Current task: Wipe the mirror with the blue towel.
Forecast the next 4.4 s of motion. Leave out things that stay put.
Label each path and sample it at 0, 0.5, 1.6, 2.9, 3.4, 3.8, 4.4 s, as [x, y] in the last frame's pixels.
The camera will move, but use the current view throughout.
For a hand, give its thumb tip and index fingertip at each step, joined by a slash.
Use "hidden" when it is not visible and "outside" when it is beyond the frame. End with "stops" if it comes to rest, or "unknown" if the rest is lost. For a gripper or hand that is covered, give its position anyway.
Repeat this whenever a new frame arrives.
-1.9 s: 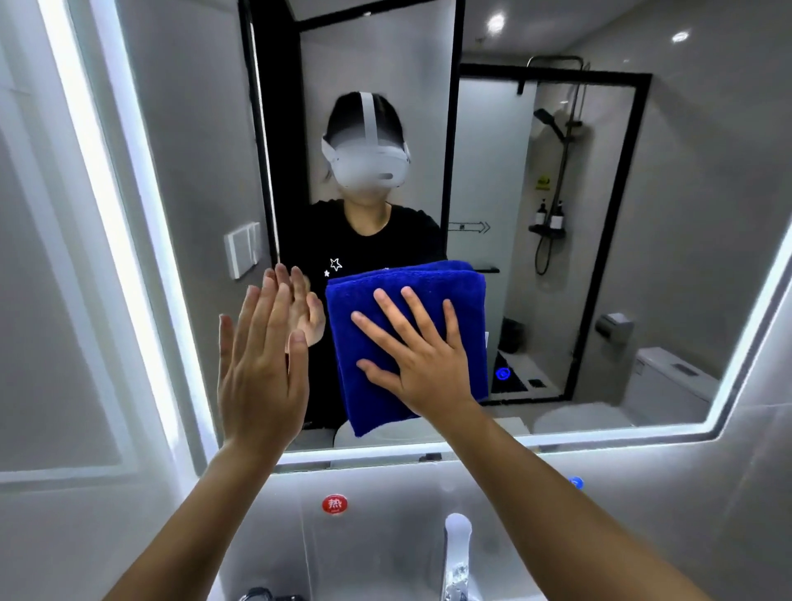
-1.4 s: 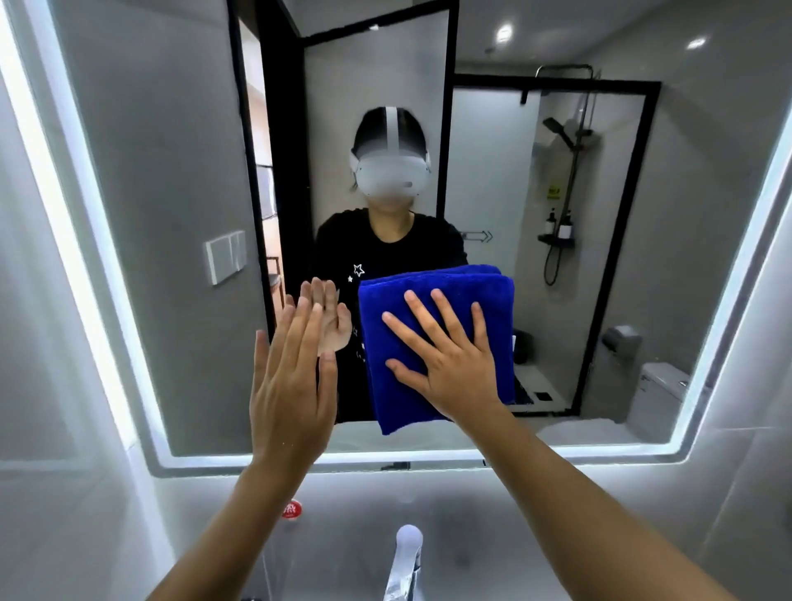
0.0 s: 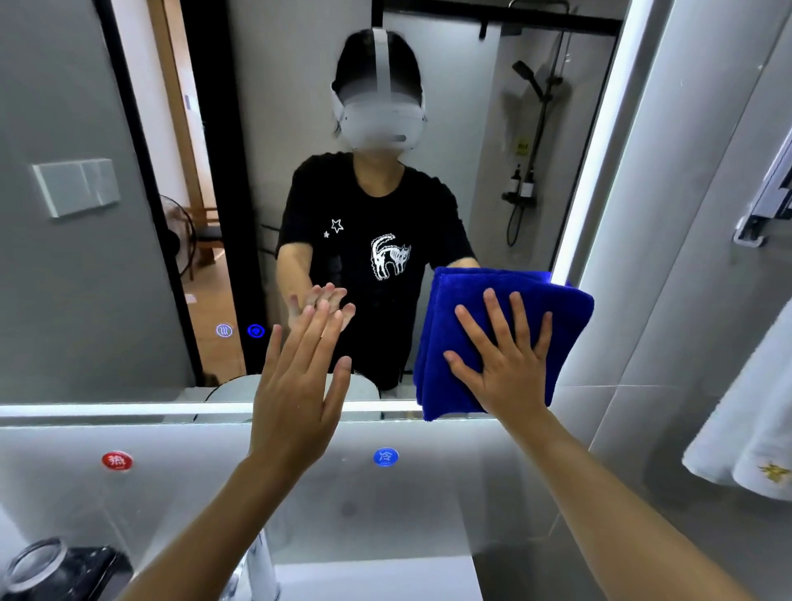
blue towel: [497, 342] [463, 363] [473, 385] [239, 378] [128, 378] [62, 377] outside
left hand: [342, 355]/[337, 305] [342, 353]/[338, 306] [288, 372]/[279, 329] [25, 389]/[10, 336] outside outside outside
right hand: [450, 343]/[465, 299] [412, 366]/[422, 323] [413, 411]/[435, 352] [182, 407]/[184, 344] [69, 407]/[64, 345] [2, 407]/outside outside

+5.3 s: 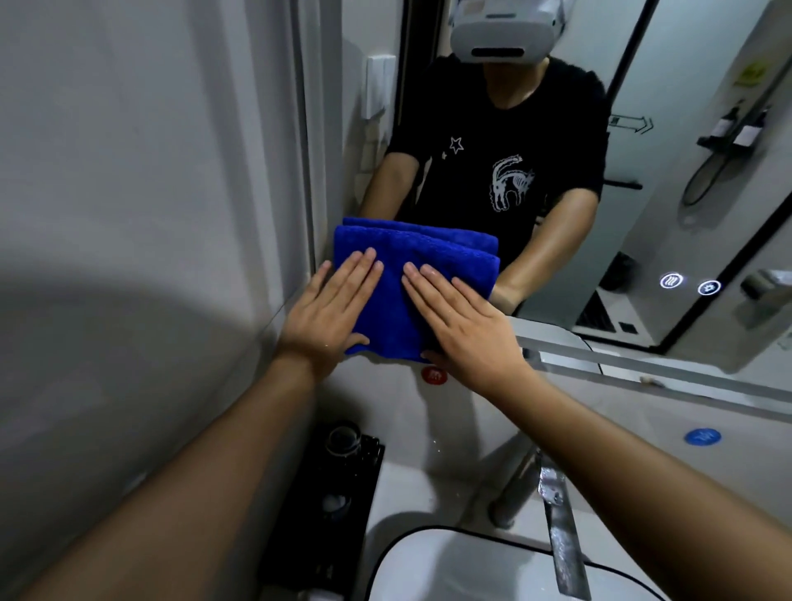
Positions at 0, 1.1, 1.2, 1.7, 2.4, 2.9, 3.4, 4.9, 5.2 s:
blue towel: [413, 290] [584, 327] [607, 331] [715, 352] outside outside outside outside outside
left hand: [374, 331]/[372, 257] [517, 365]/[554, 296] [538, 366]/[580, 301] [626, 380]/[694, 322] [767, 412]/outside outside outside outside outside
right hand: [432, 341]/[415, 270] [585, 368]/[599, 310] [606, 374]/[624, 316] [696, 395]/[740, 337] outside outside outside outside outside

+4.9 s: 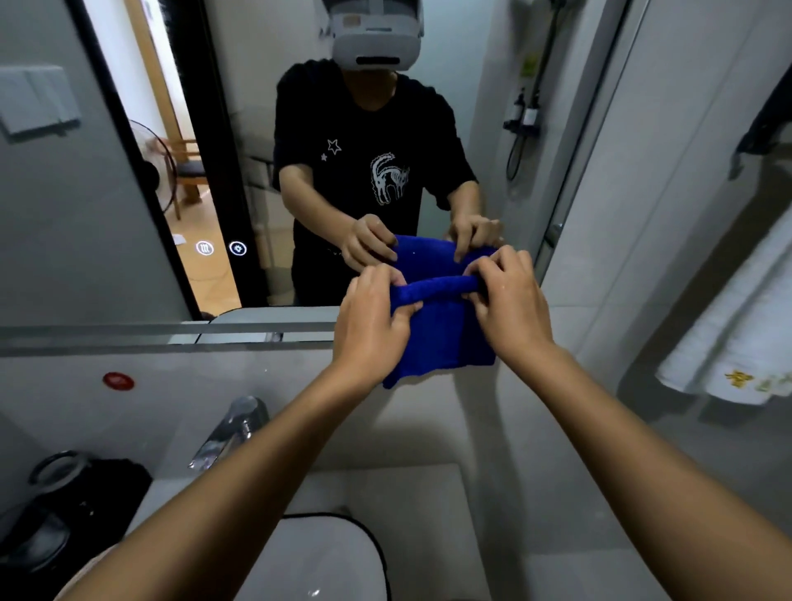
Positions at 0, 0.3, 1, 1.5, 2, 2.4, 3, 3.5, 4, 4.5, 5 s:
blue towel: [439, 325] [389, 429] outside outside [257, 600] [291, 504] [449, 241] outside outside outside outside
left hand: [417, 297]/[407, 287] [367, 389]/[359, 378] [239, 569]/[236, 559] [267, 581]/[264, 570] [214, 525]/[251, 527] [232, 475]/[266, 424] [402, 147]/[391, 126] outside outside outside unknown
right hand: [471, 287]/[471, 273] [424, 385]/[425, 375] outside/[266, 570] outside/[253, 575] [293, 562]/[273, 538] [341, 462]/[347, 428] [537, 181]/[563, 152] outside outside unknown

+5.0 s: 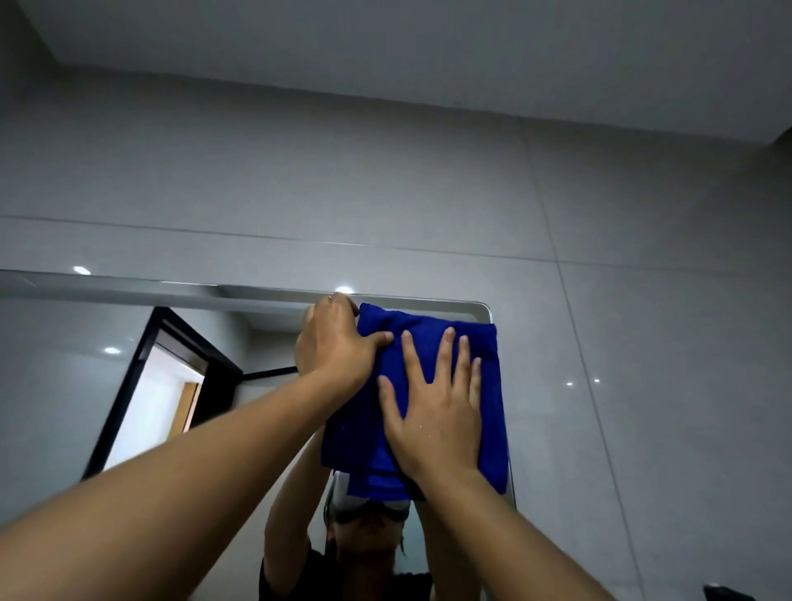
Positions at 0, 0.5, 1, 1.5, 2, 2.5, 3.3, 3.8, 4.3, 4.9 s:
blue towel: [418, 399] [421, 365] [358, 387] [387, 381] [283, 376] [228, 394] [182, 370] [39, 369] [63, 365] outside
left hand: [391, 326]/[355, 312] [307, 340]/[295, 317] [248, 377]/[241, 342] [213, 372]/[208, 337] [168, 357]/[170, 327] [76, 388]/[100, 345] outside outside outside outside
right hand: [386, 374]/[410, 335] [383, 343]/[403, 295] [309, 367]/[335, 311] [344, 352]/[381, 307] [232, 353]/[265, 299] [179, 369]/[229, 317] [134, 341]/[191, 296] outside/[42, 290] [12, 335]/[81, 291] outside

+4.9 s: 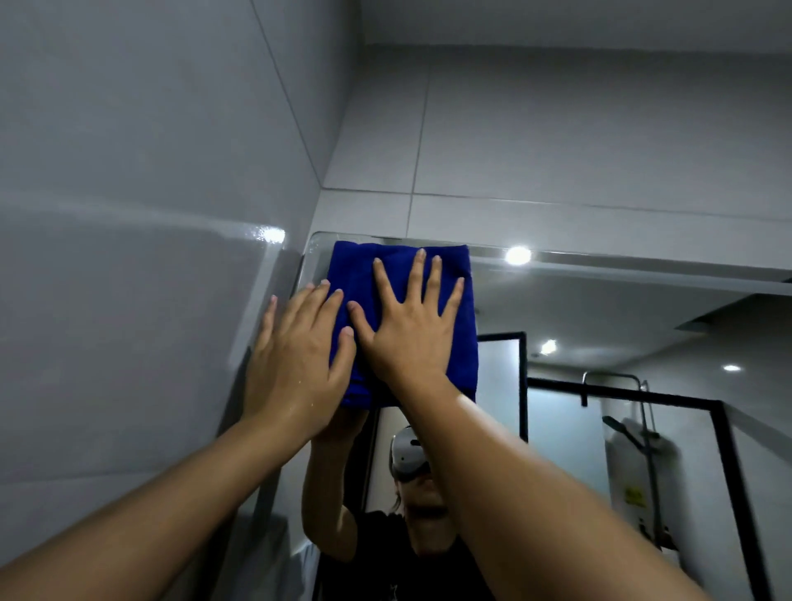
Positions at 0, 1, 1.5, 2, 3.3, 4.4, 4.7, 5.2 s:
blue towel: [402, 325] [354, 348] [377, 445] [382, 394] [546, 431] [709, 472] outside outside
left hand: [345, 326]/[337, 287] [338, 323]/[335, 281] [352, 344]/[343, 302] [340, 344]/[331, 302] [451, 417]/[428, 370] [655, 444]/[609, 389] [734, 472]/[679, 412] [779, 461]/[722, 406]
right hand: [354, 301]/[383, 253] [325, 334]/[343, 272] [322, 432]/[351, 364] [334, 370]/[366, 315] [493, 418]/[509, 353] [655, 453]/[661, 383] [775, 474]/[780, 404] [765, 433]/[767, 368]

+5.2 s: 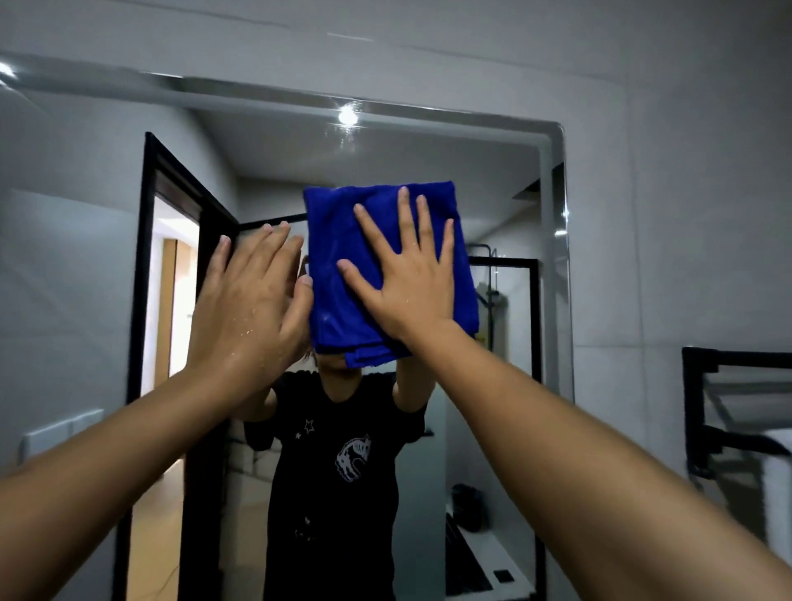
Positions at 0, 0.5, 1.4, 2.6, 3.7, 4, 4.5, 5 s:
blue towel: [390, 271] [498, 298] [536, 306] [494, 383] [340, 406] [253, 464] [281, 447] [101, 464]
left hand: [304, 276]/[295, 236] [363, 292]/[349, 249] [405, 323]/[388, 283] [332, 387]/[318, 339] [108, 424]/[108, 367] [34, 440]/[39, 381] [32, 434]/[42, 377] outside
right hand: [346, 259]/[366, 201] [460, 285]/[482, 232] [499, 295]/[520, 244] [450, 373]/[474, 320] [286, 401]/[317, 337] [195, 469]/[221, 396] [228, 441]/[259, 372] [31, 469]/[68, 389]

